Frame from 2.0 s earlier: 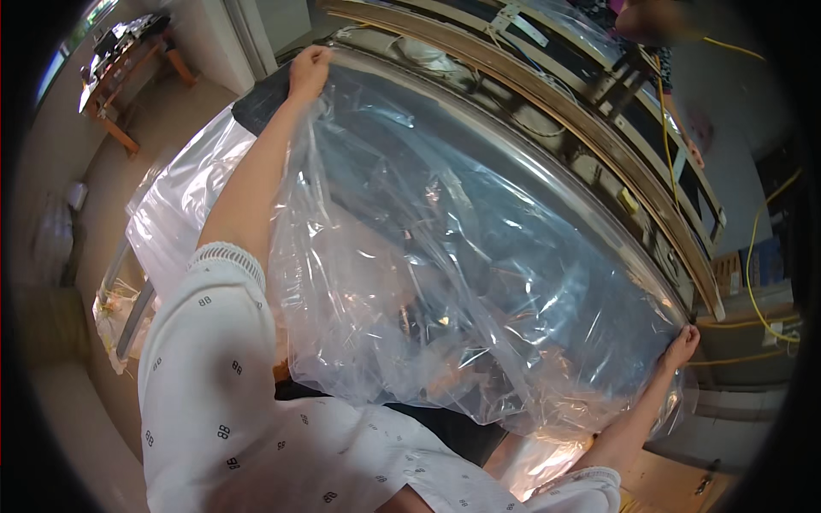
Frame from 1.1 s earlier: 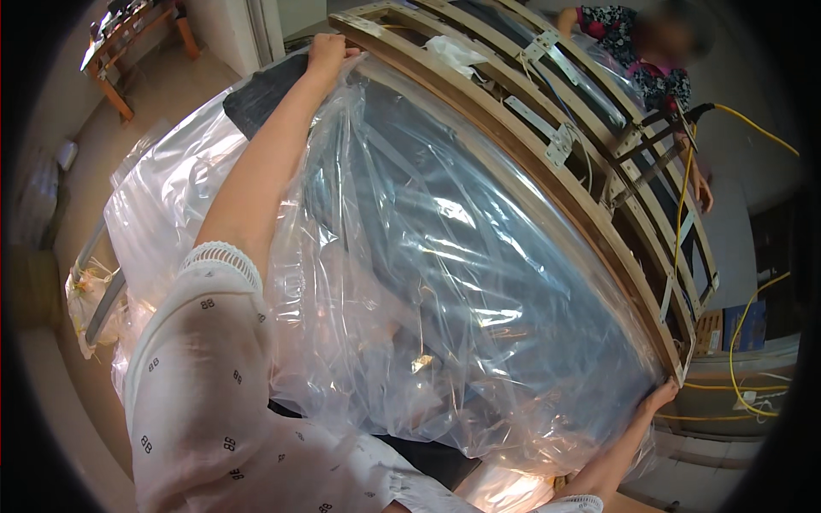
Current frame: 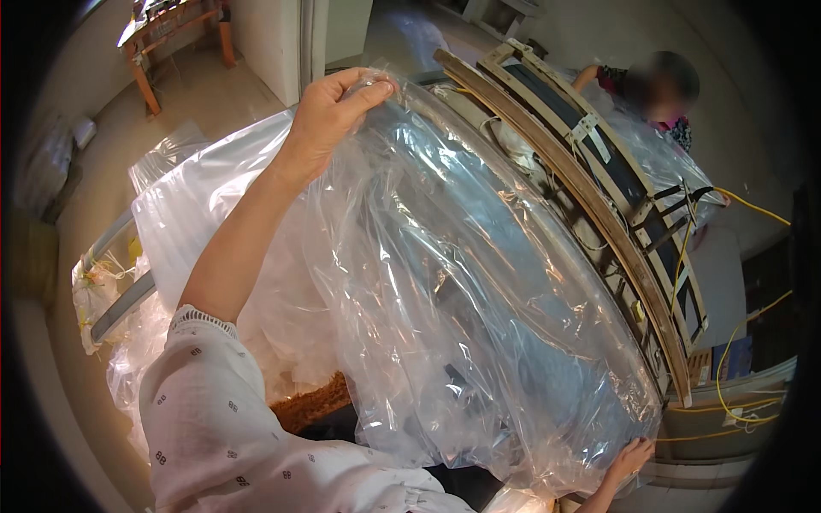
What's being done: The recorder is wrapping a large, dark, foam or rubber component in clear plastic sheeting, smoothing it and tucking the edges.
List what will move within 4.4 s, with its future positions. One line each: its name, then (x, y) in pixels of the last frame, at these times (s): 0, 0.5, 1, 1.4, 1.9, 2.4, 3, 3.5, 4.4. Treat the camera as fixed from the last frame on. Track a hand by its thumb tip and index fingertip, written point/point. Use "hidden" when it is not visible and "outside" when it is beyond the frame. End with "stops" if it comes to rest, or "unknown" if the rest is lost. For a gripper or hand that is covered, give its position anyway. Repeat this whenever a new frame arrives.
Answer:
large crinkled clear plastic sheet: (468, 301) (445, 345) (510, 383) (516, 379) (488, 382) (468, 385) (499, 335) (503, 337) (477, 345)
left hand: (386, 88)/(391, 89) (316, 76)/(321, 70) (454, 134)/(461, 124) (532, 287)/(524, 286) (335, 237)/(334, 239) (320, 272)/(319, 266) (480, 143)/(471, 138) (481, 137)/(461, 136) (449, 216)/(447, 206)
right hand: (640, 440)/(644, 440) (632, 436)/(645, 432) (621, 449)/(633, 443) (637, 415)/(649, 414) (609, 409)/(628, 396) (630, 376)/(632, 373) (649, 381)/(648, 382) (651, 379)/(653, 386) (626, 404)/(633, 390)

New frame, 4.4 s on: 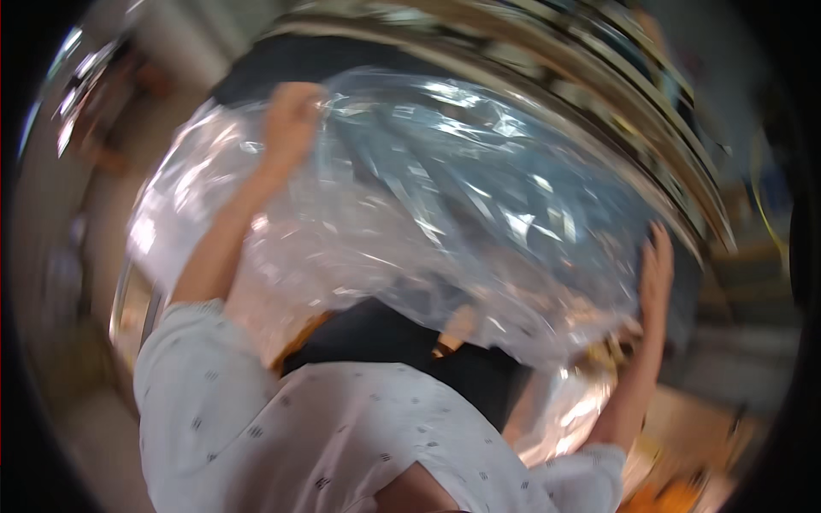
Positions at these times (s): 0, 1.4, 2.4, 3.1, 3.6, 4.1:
large crinkled clear plastic sheet: (443, 218) hidden (526, 223) stops
smooth translucent plastic sheet: (180, 192) (194, 217) (113, 323) (110, 329) (431, 472) (557, 461)
left hand: (318, 99)/(316, 93) (245, 151)/(231, 154) (279, 309)/(280, 291) (248, 284)/(239, 272) outside (659, 421)/(672, 426)

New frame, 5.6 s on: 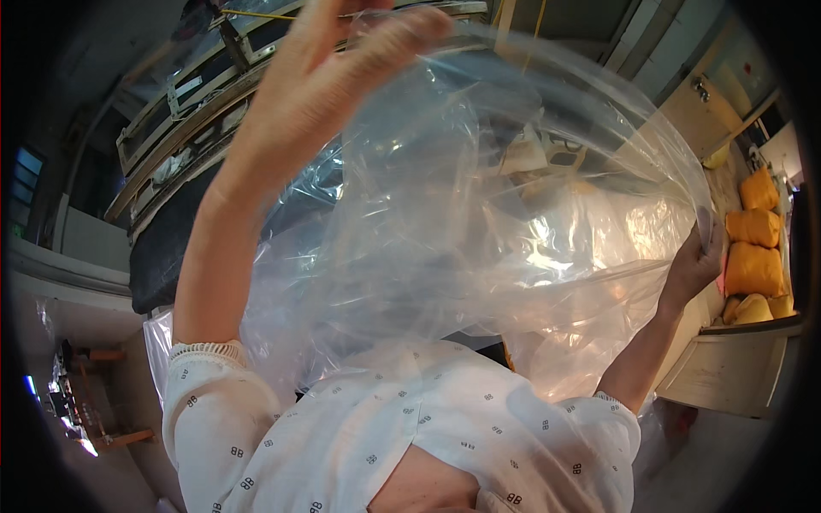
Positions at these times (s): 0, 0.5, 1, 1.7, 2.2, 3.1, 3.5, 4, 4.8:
large crinkled clear plastic sheet: (346, 205) (346, 205) (346, 205) (346, 205) (346, 205) (395, 160) (388, 135) (504, 178) (504, 175)
smooth translucent plastic sheet: (481, 218) (481, 221) (494, 254) (519, 255) (493, 235) (507, 262) (528, 254) (547, 214) (529, 223)
left hand: (446, 40)/outside (329, 28)/(322, 15) (372, 184)/(359, 138) (420, 152)/(421, 141) (448, 192)/(451, 149) (409, 61)/(411, 57) (419, 7)/(429, 4) (527, 142)/(527, 130) (518, 128)/(518, 126)
right hand: (702, 218)/(702, 208) (722, 216)/(725, 202) (718, 227)/(723, 218) (675, 264)/(684, 251) (494, 116)/(486, 115) (557, 201)/(554, 209) (705, 197)/(706, 204) (540, 130)/(544, 132) (539, 162)/(547, 153)

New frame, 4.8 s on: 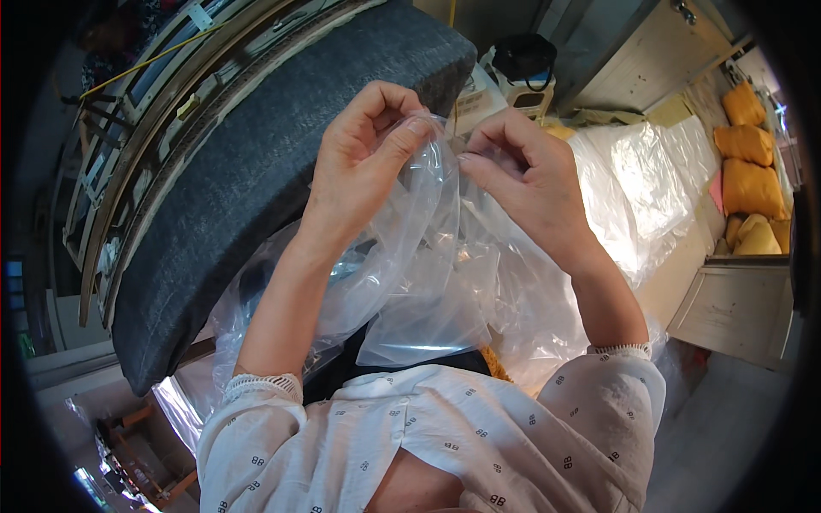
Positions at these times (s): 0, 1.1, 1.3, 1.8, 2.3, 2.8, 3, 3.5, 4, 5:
large crinkled clear plastic sheet: (385, 269) (336, 279) (336, 294) (352, 234) (357, 256) (281, 297) (331, 258) (287, 268) (250, 271) (256, 243)
left hand: (431, 126)/(432, 123) (81, 246)/(81, 238) (73, 291)/(74, 285) (130, 371)/(132, 371) (118, 382)/(118, 384) (110, 349)/(112, 348) (109, 339)/(112, 337) (111, 340)/(111, 340) (111, 330)/(109, 328) (114, 326)/(114, 324)
right hand: (477, 169)/(488, 154) (582, 345)/(583, 334) (602, 345)/(603, 337) outside (415, 27)/(429, 11) (289, 49)/(292, 48) (328, 373)/(323, 350) (320, 340)/(315, 316) (385, 202)/(374, 179) (313, 303)/(303, 265)

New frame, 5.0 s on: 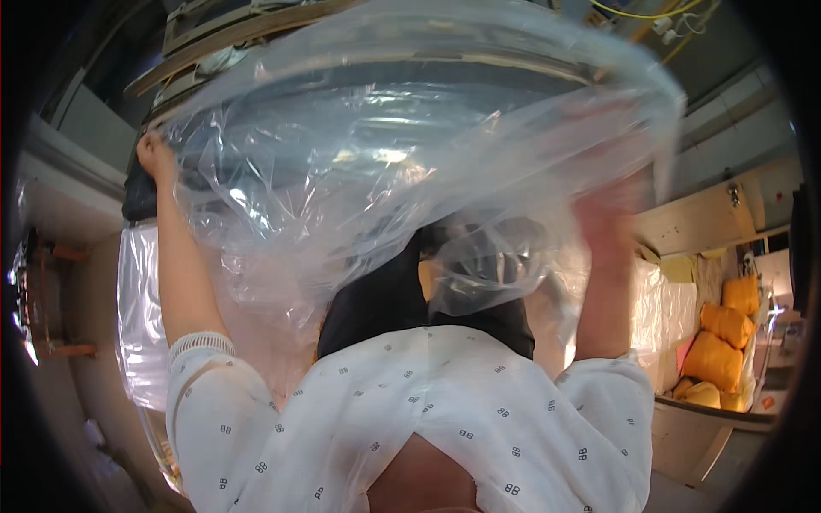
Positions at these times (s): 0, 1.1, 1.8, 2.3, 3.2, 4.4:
large crinkled clear plastic sheet: (398, 167) (511, 213) (434, 214) (434, 215) (427, 228) (366, 173)
left hand: (157, 129)/(155, 129) (190, 109)/(190, 112) (113, 186)/(112, 185) (113, 182)/(110, 180) (101, 269)/(98, 253) (169, 106)/(168, 108)

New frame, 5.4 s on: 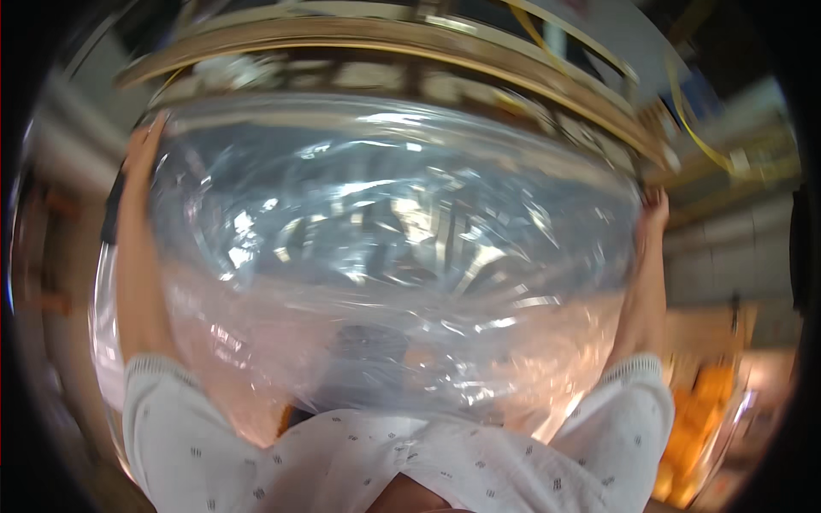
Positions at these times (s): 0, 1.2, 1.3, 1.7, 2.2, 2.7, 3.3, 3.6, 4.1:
large crinkled clear plastic sheet: (391, 263) (478, 338) (470, 346) (419, 382) (448, 398) (432, 376) (523, 378) (482, 307) (426, 314)
left hand: (160, 121)/(158, 132) (382, 229)/(381, 235) (231, 243)/(235, 242) (32, 248)/(33, 236) (194, 133)/(195, 132) (166, 132)/(168, 125) (147, 139)/(145, 136) (112, 192)/(111, 193) (117, 169)/(115, 172)
right hand: (664, 190)/(654, 186) (611, 241)/(617, 228) (611, 252)/(612, 242) (599, 378)/(600, 372) (597, 470)/(597, 463) (551, 447)/(579, 443) (775, 355)/(780, 330) (651, 261)/(649, 248) (639, 223)/(640, 220)

